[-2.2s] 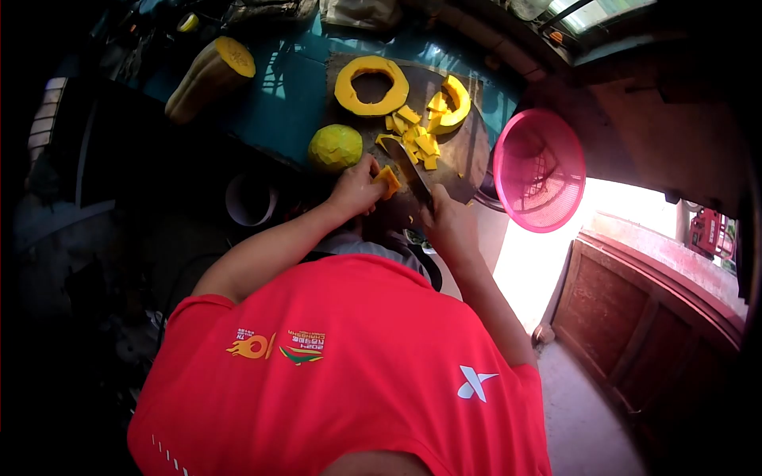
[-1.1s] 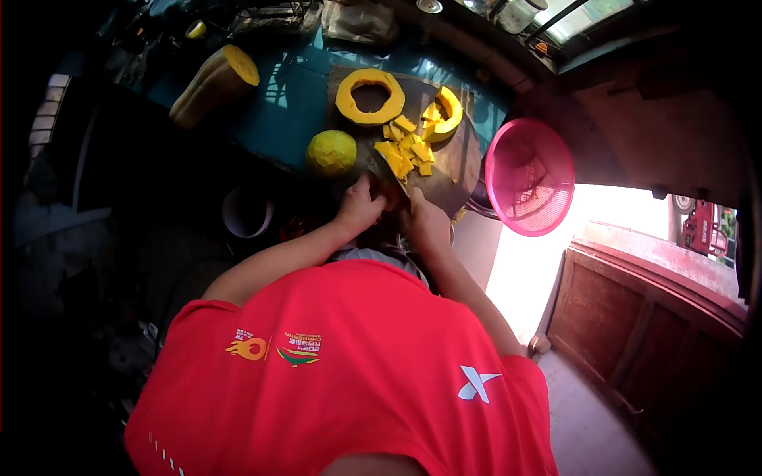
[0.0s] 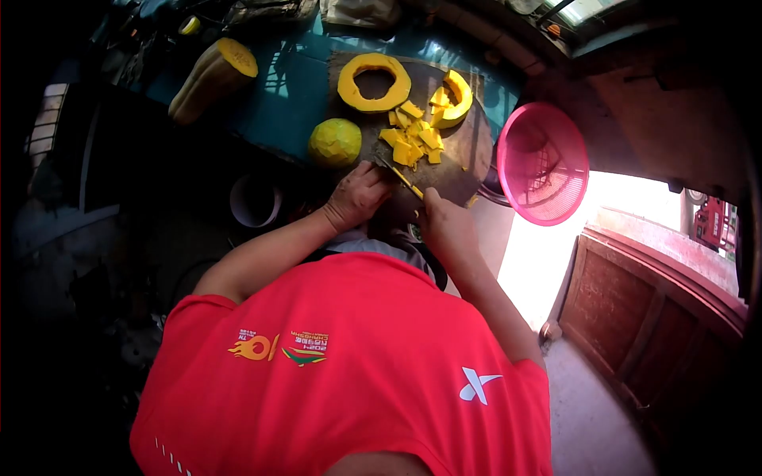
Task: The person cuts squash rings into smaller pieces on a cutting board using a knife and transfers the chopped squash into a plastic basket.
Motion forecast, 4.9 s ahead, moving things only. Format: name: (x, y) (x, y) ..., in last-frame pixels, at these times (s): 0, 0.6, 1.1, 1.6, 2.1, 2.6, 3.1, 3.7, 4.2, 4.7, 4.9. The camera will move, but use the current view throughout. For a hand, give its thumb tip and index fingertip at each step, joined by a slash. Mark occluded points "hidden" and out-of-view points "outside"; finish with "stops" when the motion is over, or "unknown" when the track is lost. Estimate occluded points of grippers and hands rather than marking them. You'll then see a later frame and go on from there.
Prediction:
steel cleaver: (402, 178) (401, 170) (400, 170) (406, 168) (402, 164) (400, 169) (390, 155) (393, 165) (391, 164) (395, 161) (393, 167)
round yellow-green squash end: (335, 143) (335, 143) (335, 143) (335, 143) (335, 143) (335, 143) (321, 141) (301, 144) stops
left hand: (388, 194)/(396, 180) (391, 187)/(395, 176) (389, 189)/(394, 178) (393, 182)/(396, 174) (381, 173)/(370, 167) (388, 167)/(384, 183) (373, 171)/(368, 178) (378, 160)/(375, 156) (381, 162)/(373, 162) stops
right hand: (421, 209)/(432, 205) (423, 204)/(430, 199) (423, 203)/(429, 198) (423, 198)/(431, 193) (417, 192)/(425, 190) (419, 201)/(427, 197) (404, 182)/(418, 179) (409, 193)/(419, 190) stops

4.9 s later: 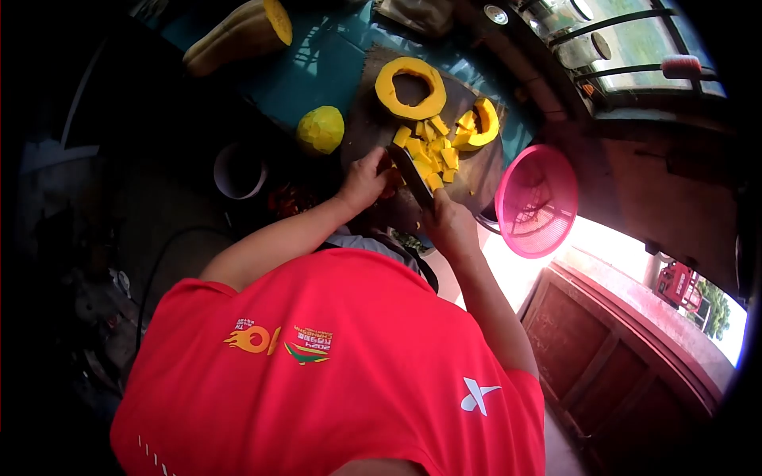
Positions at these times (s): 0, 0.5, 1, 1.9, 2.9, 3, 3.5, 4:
steel cleaver: (412, 177) (413, 170) (409, 176) (462, 196) (480, 216) (480, 214) (481, 201) (458, 185)
small squash wedge: (391, 178) (392, 178) (388, 178) (405, 172) (405, 172) (405, 172) hidden hidden
large pile of chopped squash: (430, 150) (430, 150) (430, 150) (430, 150) (430, 150) (430, 150) (439, 166) (431, 152)
left hand: (396, 170)/(390, 167) (393, 170)/(389, 167) (393, 170)/(390, 168) (404, 156)/(405, 146) (443, 142)/(470, 134) (444, 142)/(466, 136) (449, 137)/(456, 149) (442, 140)/(464, 166)
right hand: (427, 209)/(437, 205) (421, 203)/(433, 200) (422, 207)/(434, 203) (452, 215)/(451, 222) (467, 233)/(464, 239) (467, 232)/(465, 238) (477, 221)/(462, 231) (458, 201)/(439, 216)

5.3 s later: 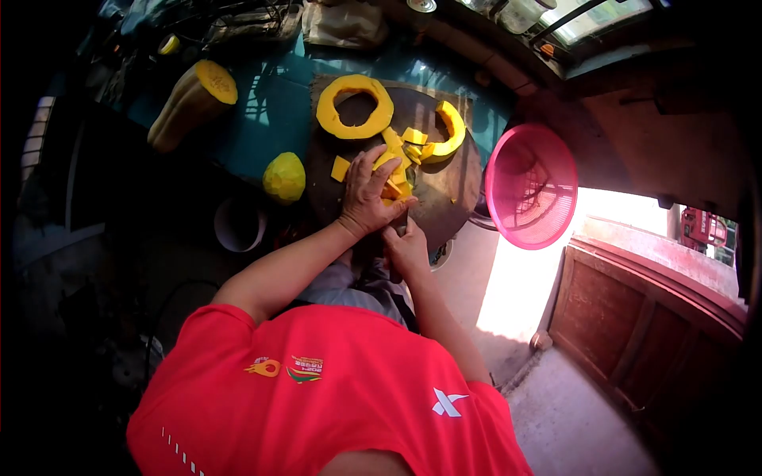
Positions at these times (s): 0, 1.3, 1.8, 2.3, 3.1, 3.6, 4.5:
steel cleaver: (405, 193) (564, 230) (567, 236) (476, 202) (454, 196) (435, 220) (425, 217)
large pile of chopped squash: (393, 176) (523, 175) stops
small handful of chopped squash: hidden (384, 154) (384, 154) (388, 168) (394, 187) (376, 174) (389, 191)
left hand: (413, 199)/(399, 159) (563, 209)/(563, 203) (538, 223)/(537, 198) (417, 146)/(429, 135) (412, 152)/(419, 144) (345, 169)/(353, 158) (369, 177)/(380, 162)
right hand: (384, 226)/(385, 226) (552, 238)/(551, 241) (552, 242)/(549, 246) (462, 233)/(462, 229) (444, 225)/(444, 224) (428, 244)/(429, 242) (413, 243)/(414, 243)

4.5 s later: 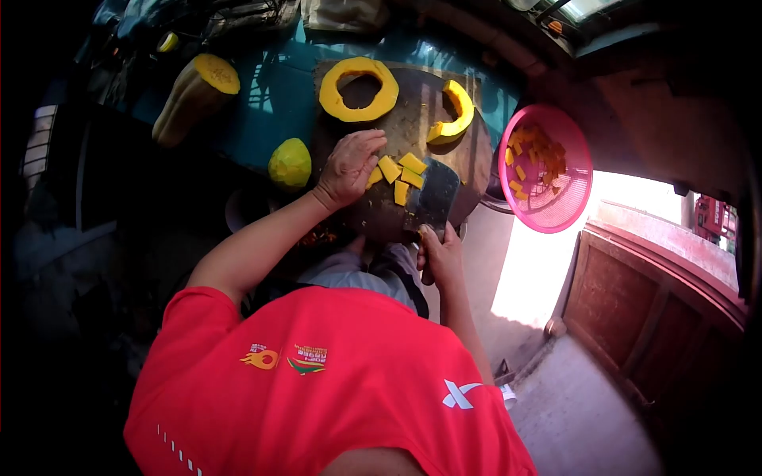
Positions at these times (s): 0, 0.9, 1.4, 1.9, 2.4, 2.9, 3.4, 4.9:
steel cleaver: (435, 200) (392, 187) (549, 200) (573, 226) (565, 243) (509, 194) (419, 168) (414, 164)
half ring of squash: (460, 114) (460, 114) (460, 114) (460, 114) (461, 96) (409, 166) (384, 166) (371, 166)
small handful of chopped squash: (398, 174) (391, 166) (541, 183) (548, 172) (534, 167) stops
left hand: (375, 160)/(385, 145) (403, 181)/(394, 146) (564, 210)/(569, 177) (578, 174)/(581, 167) (493, 129)/(488, 107) (392, 188)/(401, 170) (410, 188)/(421, 173) (409, 191)/(408, 188)
right hand: (423, 226)/(424, 227) (374, 213)/(375, 211) (513, 234)/(517, 229) (557, 242)/(557, 242) (549, 257)/(549, 255) (498, 235)/(500, 229) (448, 199)/(453, 193) (438, 199)/(442, 192)

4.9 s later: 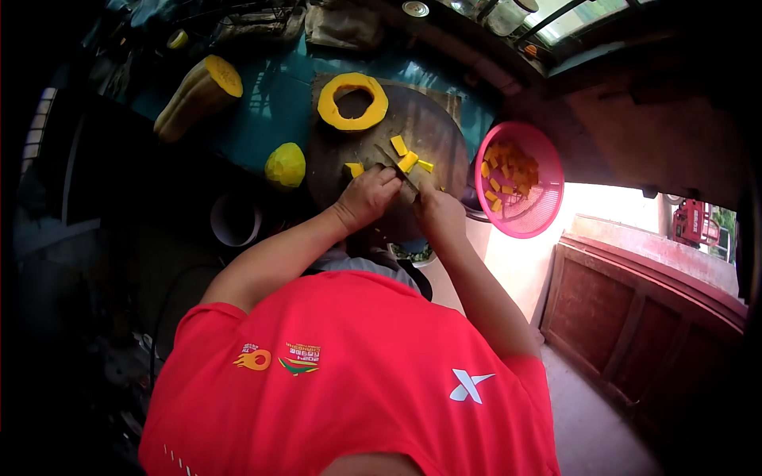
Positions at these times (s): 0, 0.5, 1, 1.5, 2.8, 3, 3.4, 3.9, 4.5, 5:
left hand: (394, 193)/(393, 190) (395, 191)/(397, 184) (392, 193)/(392, 189) (391, 196)/(392, 190) (384, 193)/(387, 190) (385, 193)/(386, 191) (376, 196)/(381, 188) (378, 194)/(384, 187) (386, 190)/(386, 184) (378, 188)/(382, 182)
right hand: (420, 202)/(423, 196) (422, 195)/(427, 192) (415, 194)/(420, 193) (417, 197)/(423, 195) (407, 202)/(414, 198) (410, 202)/(416, 200) (402, 202)/(409, 196) (404, 201)/(409, 198) stops

